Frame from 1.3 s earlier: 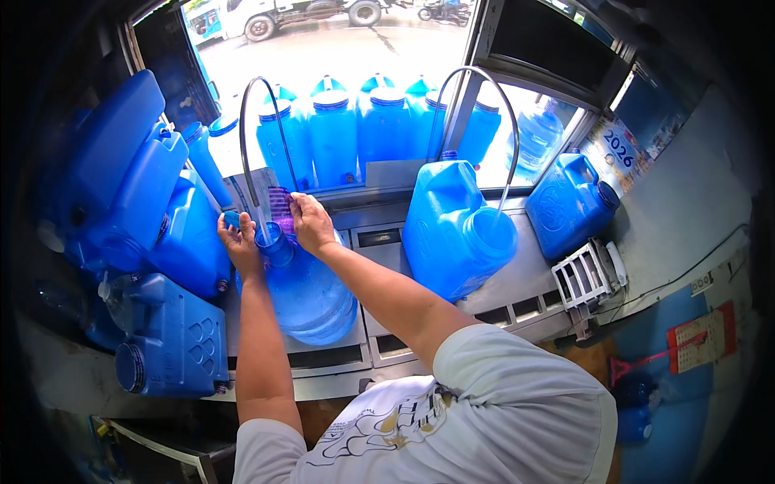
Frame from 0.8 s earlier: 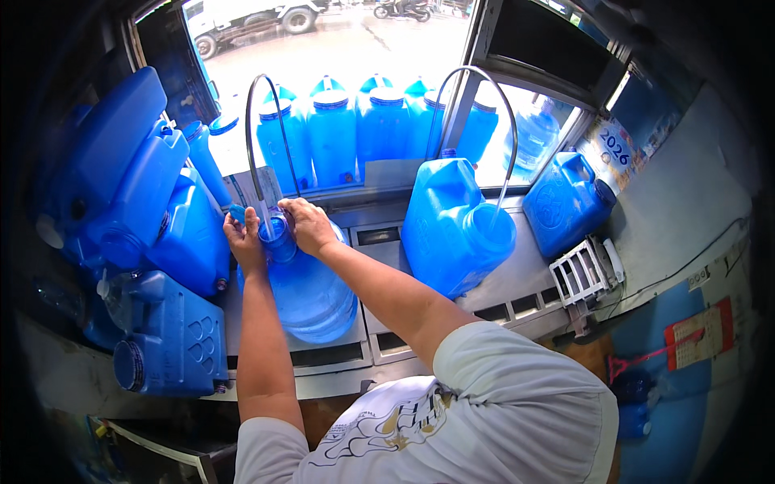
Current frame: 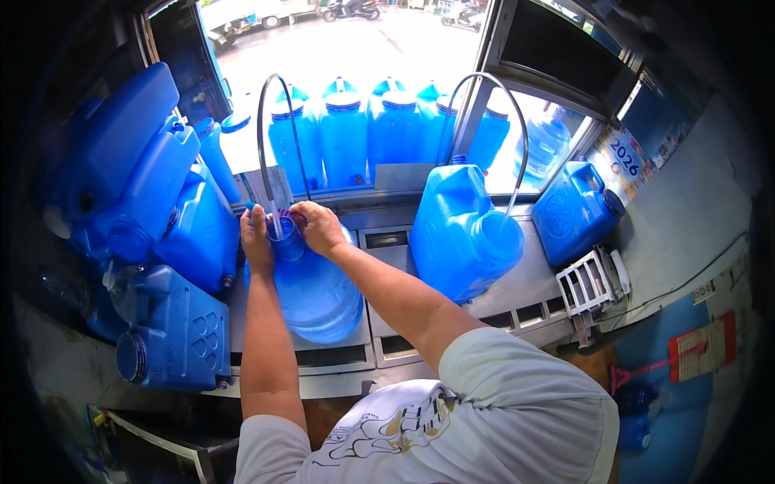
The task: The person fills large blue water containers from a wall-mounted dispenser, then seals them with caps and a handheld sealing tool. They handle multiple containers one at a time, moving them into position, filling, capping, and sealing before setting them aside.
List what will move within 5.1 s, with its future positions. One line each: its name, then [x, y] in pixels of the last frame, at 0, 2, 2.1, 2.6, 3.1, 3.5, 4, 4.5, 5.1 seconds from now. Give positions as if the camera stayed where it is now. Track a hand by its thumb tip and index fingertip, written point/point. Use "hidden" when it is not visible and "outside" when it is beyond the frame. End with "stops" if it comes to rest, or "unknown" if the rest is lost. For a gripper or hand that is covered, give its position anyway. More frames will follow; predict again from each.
right hand: [296, 216]/[292, 211] [302, 215]/[302, 207] [303, 212]/[304, 205] [303, 214]/[306, 199] [303, 210]/[306, 202] [304, 205]/[305, 202] [303, 218]/[300, 207] [301, 218]/[302, 207] [292, 218]/[297, 219]

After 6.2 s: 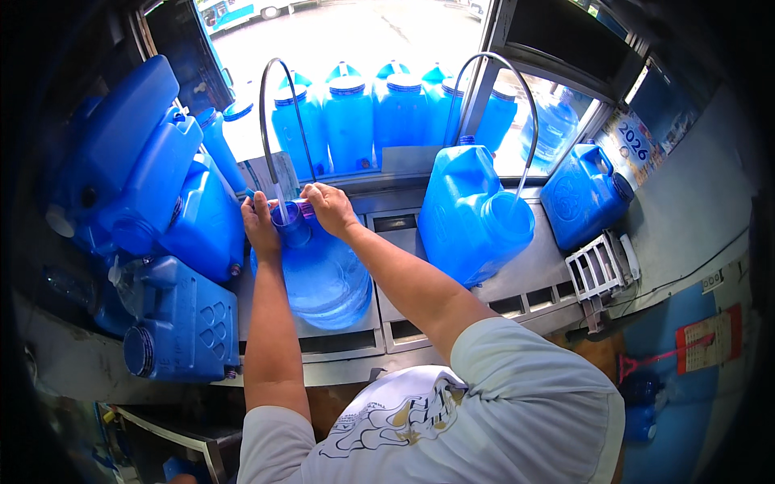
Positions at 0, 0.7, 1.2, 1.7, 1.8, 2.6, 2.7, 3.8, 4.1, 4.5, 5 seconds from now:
purple printed plastic seal sleeve: [302, 209] [301, 168] [294, 182] [288, 189] [288, 187] [286, 192] [289, 191] [293, 191] [294, 184] [294, 182] [298, 188]
right hand: [309, 188]/[306, 196] [314, 172]/[315, 167] [300, 189]/[302, 183] [299, 191]/[302, 178] [300, 192]/[305, 172] [303, 194]/[297, 182] [301, 194]/[292, 180] [301, 191]/[298, 179] [303, 187]/[302, 174] [297, 192]/[301, 174] [301, 193]/[300, 180]

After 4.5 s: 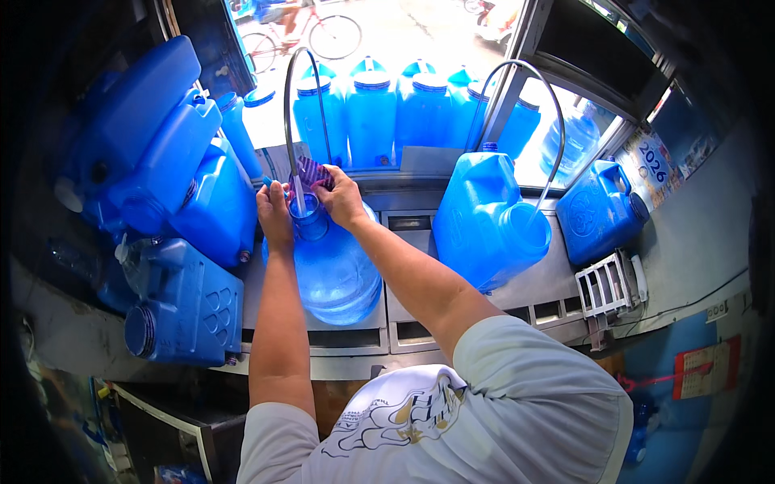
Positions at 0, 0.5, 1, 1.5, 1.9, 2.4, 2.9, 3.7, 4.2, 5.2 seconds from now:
right hand: [315, 185]/[320, 167] [319, 186]/[319, 173] [319, 184]/[322, 169] [317, 185]/[321, 172] [318, 184]/[319, 173] [318, 184]/[319, 174] [318, 185]/[320, 176] [318, 180]/[320, 183] stops

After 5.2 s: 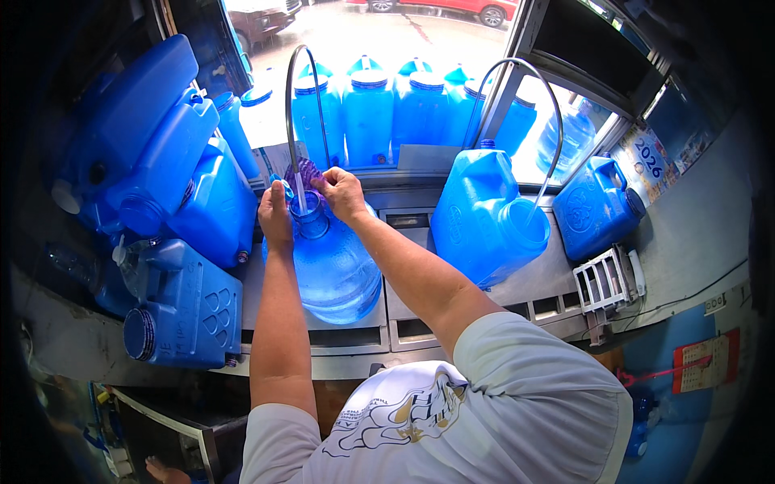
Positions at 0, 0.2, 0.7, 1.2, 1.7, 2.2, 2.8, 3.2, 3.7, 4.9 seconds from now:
purple printed plastic seal sleeve: [308, 175] [307, 174] [306, 175] [309, 174] [306, 176] [306, 177] [306, 177] [303, 175] [301, 182] [294, 186]
right hand: [311, 180]/[320, 183] [312, 180]/[319, 182] [313, 184]/[317, 180] [316, 183]/[318, 180] [313, 184]/[316, 180] [315, 184]/[314, 180] [313, 182]/[315, 180] [323, 174]/[324, 170] outside outside

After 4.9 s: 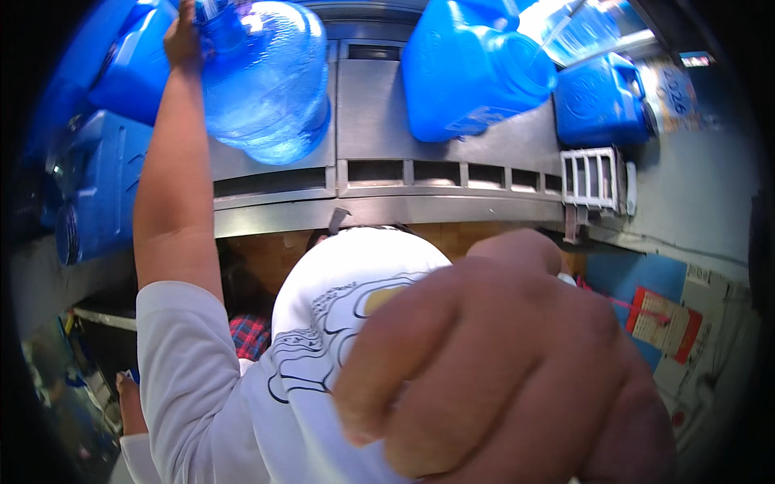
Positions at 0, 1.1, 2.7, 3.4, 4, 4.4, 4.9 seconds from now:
purple printed plastic seal sleeve: [218, 5] [221, 2] [226, 6] [222, 8] [226, 11] [230, 14] outside
left hand: outside/[204, 12] [199, 15]/[183, 10] [190, 9]/[207, 24] [196, 7]/[208, 14] [183, 11]/[201, 24] [176, 16]/[194, 20] [173, 23]/[190, 26]
right hand: outside outside [385, 214]/[390, 218] outside outside/[220, 2] [232, 7]/[238, 13] [253, 4]/outside

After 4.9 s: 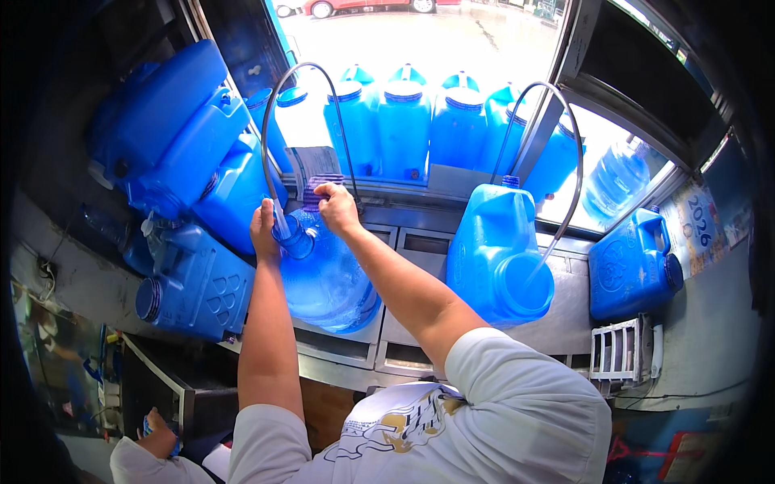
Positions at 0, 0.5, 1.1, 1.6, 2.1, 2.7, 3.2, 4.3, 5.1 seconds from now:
purple printed plastic seal sleeve: [321, 192] [317, 191] [306, 200] [302, 201] [304, 205] hidden hidden [314, 198] [313, 195]
right hand: [324, 200]/[319, 191] [312, 203]/[319, 191] [300, 211]/[313, 201] [298, 214]/[310, 204] [293, 213]/[310, 207] [296, 216]/[312, 209] [297, 213]/[318, 207] [322, 202]/[316, 192] [322, 199]/[317, 191]

